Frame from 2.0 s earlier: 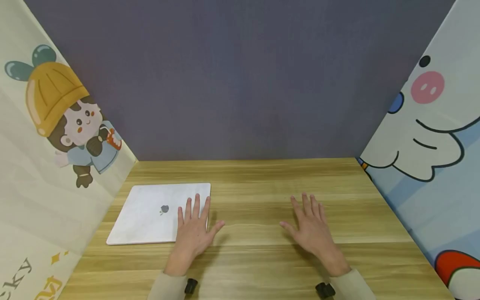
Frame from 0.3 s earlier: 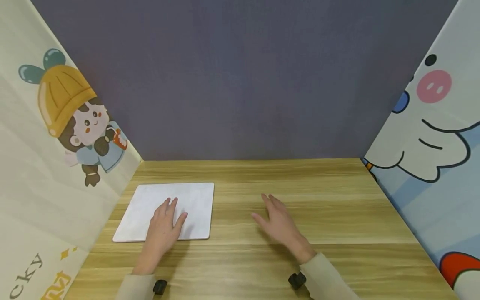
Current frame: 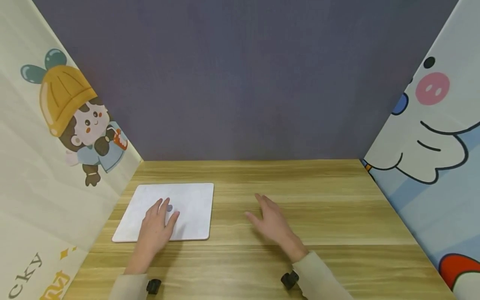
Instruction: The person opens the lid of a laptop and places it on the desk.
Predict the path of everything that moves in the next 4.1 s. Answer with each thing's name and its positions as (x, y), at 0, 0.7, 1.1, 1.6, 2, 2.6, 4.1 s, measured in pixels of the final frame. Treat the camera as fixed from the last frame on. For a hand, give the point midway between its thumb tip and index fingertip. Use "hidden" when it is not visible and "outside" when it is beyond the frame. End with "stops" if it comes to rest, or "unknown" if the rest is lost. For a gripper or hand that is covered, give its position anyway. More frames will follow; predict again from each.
left hand: (173, 207) (155, 205) (145, 204) (136, 205) (133, 207) (132, 206) (133, 212)
right hand: (253, 204) (238, 203) (232, 202) (222, 203) (218, 205) (205, 210) (206, 214)

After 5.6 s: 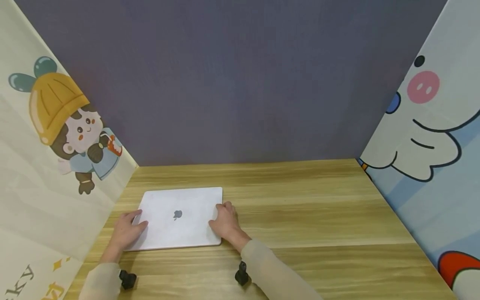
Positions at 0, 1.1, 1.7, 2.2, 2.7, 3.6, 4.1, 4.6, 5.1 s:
silver Apple laptop: (177, 217) (185, 217) (191, 217) (194, 217) (203, 218) (216, 219) (223, 220) (229, 219) (237, 219)
left hand: (141, 219) (150, 220) (156, 220) (160, 221) (169, 222) (182, 222) (189, 222) (196, 222) (204, 222)
right hand: (215, 215) (223, 216) (227, 217) (232, 217) (241, 217) (253, 217) (260, 218) (267, 217) (275, 218)

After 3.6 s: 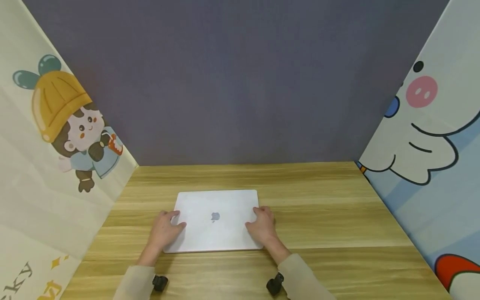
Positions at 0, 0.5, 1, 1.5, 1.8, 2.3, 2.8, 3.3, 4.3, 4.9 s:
silver Apple laptop: (215, 219) (222, 220) (229, 219) (237, 220) (241, 221) (246, 221) (251, 222) stops
left hand: (182, 221) (188, 222) (195, 222) (204, 222) (209, 222) (214, 223) (219, 225) (217, 225) (218, 231) (221, 234)
right hand: (253, 218) (259, 219) (266, 219) (275, 219) (279, 219) (284, 220) (290, 221) (291, 222) (285, 238) (285, 244)

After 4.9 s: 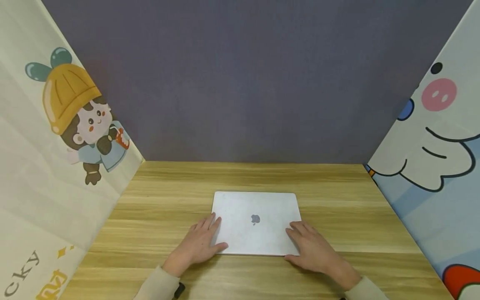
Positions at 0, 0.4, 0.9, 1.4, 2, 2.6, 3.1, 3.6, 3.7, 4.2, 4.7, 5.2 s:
left hand: (225, 232) (224, 233) (224, 232) (224, 233) (224, 233) (224, 235) (222, 234) (219, 232) stops
right hand: (289, 245) (289, 247) (289, 247) (290, 247) (290, 247) (291, 245) (292, 244) (293, 241) (293, 240) (293, 238) (294, 234) (294, 230)

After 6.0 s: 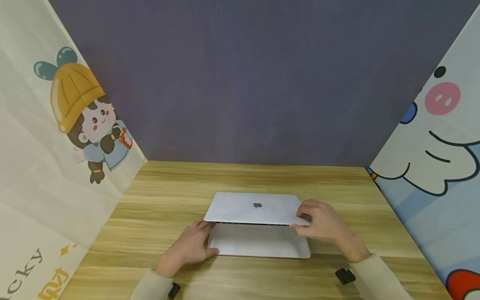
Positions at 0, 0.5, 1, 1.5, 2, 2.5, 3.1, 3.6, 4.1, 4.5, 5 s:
silver Apple laptop: (258, 222) (258, 221) (258, 221) (258, 221) (258, 221) (258, 220) (258, 217) (258, 215) (258, 212) (257, 209) (257, 206)
right hand: (297, 225) (298, 220) (299, 209) (299, 205) (299, 198) (298, 193) (295, 186) (290, 181) (288, 174) (287, 168) (286, 161)

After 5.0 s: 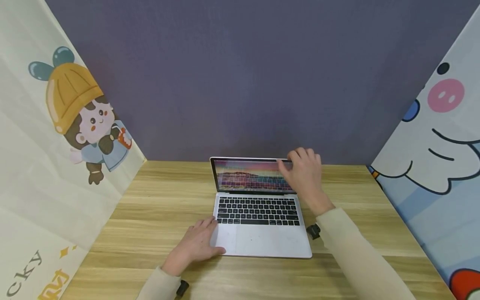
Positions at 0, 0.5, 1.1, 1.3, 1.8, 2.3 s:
right hand: (287, 160) (285, 155) (283, 150) stops

